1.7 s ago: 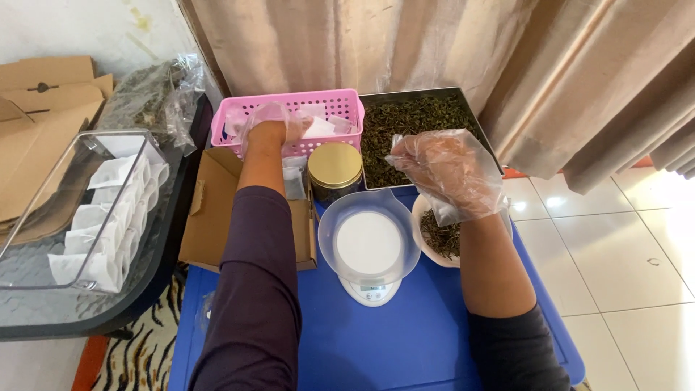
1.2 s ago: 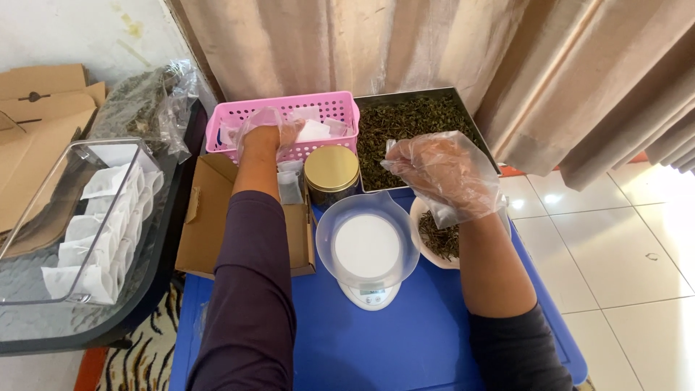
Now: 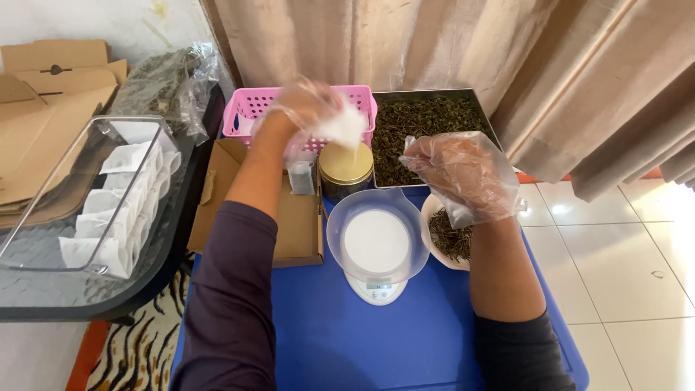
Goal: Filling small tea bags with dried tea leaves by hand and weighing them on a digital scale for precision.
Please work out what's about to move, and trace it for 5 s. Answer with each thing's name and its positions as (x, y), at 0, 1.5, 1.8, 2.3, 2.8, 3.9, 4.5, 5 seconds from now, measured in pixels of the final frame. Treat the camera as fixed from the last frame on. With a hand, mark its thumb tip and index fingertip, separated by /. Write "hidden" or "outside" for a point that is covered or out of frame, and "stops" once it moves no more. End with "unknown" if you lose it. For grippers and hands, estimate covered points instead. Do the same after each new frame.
white paper tea bag: (341, 125) (367, 164) (359, 173) (362, 177) (366, 196) (363, 183) (355, 169) (354, 167)
flat empty white tea bag: (346, 130) hidden hidden hidden (318, 155) stops
left hand: (329, 105)/(332, 113) (366, 177)/(368, 144) (356, 170)/(356, 166) (347, 170)/(358, 153) (358, 176)/(367, 173) (366, 171)/(363, 165) (348, 170)/(351, 165) (342, 169)/(345, 165)
right hand: (408, 156)/(423, 168) (384, 168)/(381, 175) (376, 154)/(370, 158) (378, 173)/(367, 169) (361, 184)/(362, 180) (364, 177)/(354, 173) (390, 150)/(390, 142) (419, 142)/(411, 141)

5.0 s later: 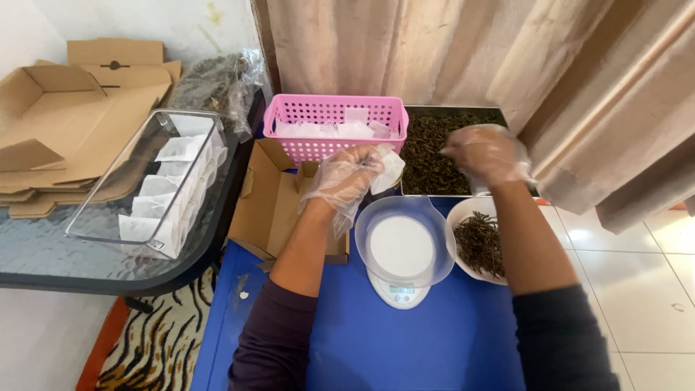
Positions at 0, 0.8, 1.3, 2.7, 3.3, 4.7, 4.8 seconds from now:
white paper tea bag: (388, 171) (392, 173) (401, 186) (399, 192) (397, 191) (401, 191) (401, 196)
left hand: (377, 171)/(379, 168) (384, 171)/(388, 167) (382, 187)/(394, 176) (398, 182)/(399, 181) (392, 179)/(398, 173) (392, 184)/(396, 182) (391, 186)/(395, 184)
right hand: (453, 150)/(444, 150) (447, 143)/(446, 142) (426, 169)/(423, 171) (421, 181)/(422, 176) (415, 183)/(418, 174) (459, 148)/(460, 150) (450, 156)/(449, 156)

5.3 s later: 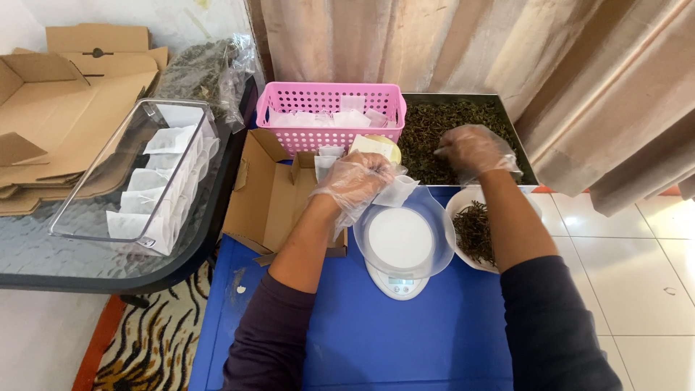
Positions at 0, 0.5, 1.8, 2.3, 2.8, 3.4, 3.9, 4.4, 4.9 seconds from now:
pinch of dried tea leaves: hidden hidden (421, 172) (413, 185) (406, 177) hidden hidden hidden hidden
right hand: (441, 157)/(437, 152) (435, 173)/(436, 168) (415, 169)/(416, 174) (421, 178)/(422, 190) (416, 163)/(413, 167) (410, 180)/(407, 182) (411, 178)/(395, 173) (411, 182)/(405, 174) (410, 190)/(399, 185)

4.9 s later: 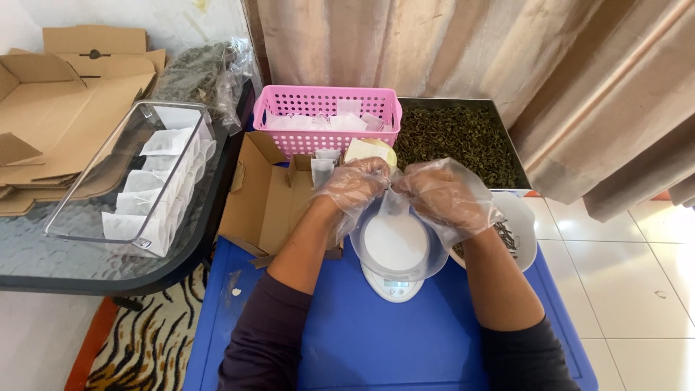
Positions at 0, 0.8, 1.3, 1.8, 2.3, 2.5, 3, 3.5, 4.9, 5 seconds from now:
left hand: (385, 186)/(390, 183) (384, 180)/(386, 183) (392, 173)/(390, 174) (391, 183)/(392, 182) (390, 178)/(394, 181) (387, 181)/(392, 184) (389, 181)/(392, 184) stops
right hand: (406, 194)/(395, 189) (410, 187)/(405, 186) (416, 190)/(405, 190) (473, 147)/(471, 147) (439, 156)/(441, 148) (446, 146)/(445, 143) (446, 162)/(443, 160) (435, 166)/(429, 164) (463, 145)/(461, 143) (457, 145)/(452, 141)

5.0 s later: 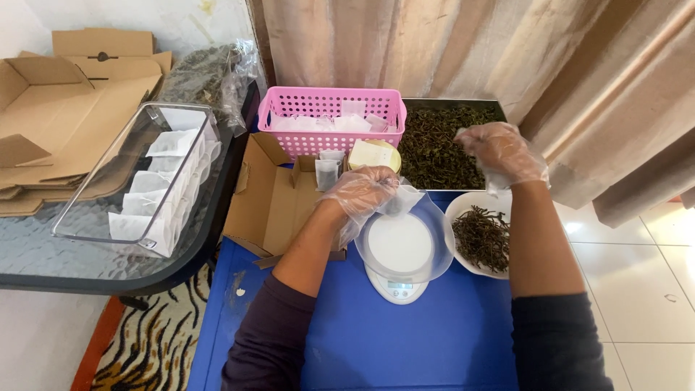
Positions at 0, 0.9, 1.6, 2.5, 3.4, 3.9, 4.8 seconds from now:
pinch of dried tea leaves: hidden hidden hidden (428, 178) (408, 190) (408, 189) hidden
right hand: (461, 146)/(456, 142) (453, 154)/(448, 151) (456, 152)/(452, 147) (423, 164)/(423, 168) (412, 184)/(406, 185) (416, 191)/(409, 189) (409, 190)/(399, 184)

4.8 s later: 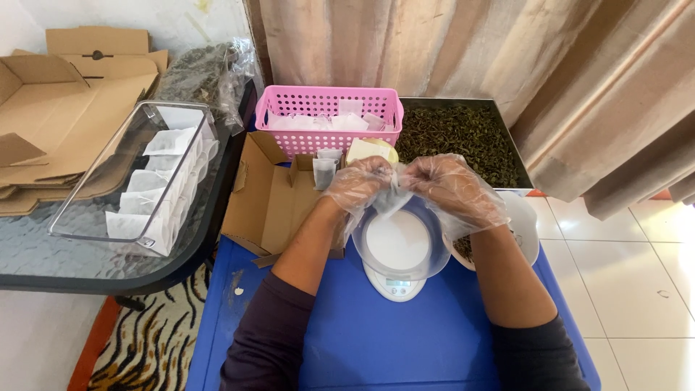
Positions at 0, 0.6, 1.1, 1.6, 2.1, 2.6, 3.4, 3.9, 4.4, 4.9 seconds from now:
left hand: (392, 176)/(394, 173) (392, 180)/(394, 177) (392, 186)/(396, 183) (390, 182)/(396, 183) (393, 182)/(396, 180) (394, 182)/(398, 179) (392, 187)/(393, 191) (384, 198)/(394, 197) (391, 192)/(395, 194) (391, 194)/(393, 195)
right hand: (407, 186)/(398, 180) (419, 179)/(399, 173) (407, 182)/(400, 185) (408, 180)/(400, 170) (408, 183)/(402, 180) (427, 191)/(414, 193) (413, 185)/(407, 183) (495, 151)/(485, 144) (439, 150)/(438, 138) (463, 164)/(465, 152)

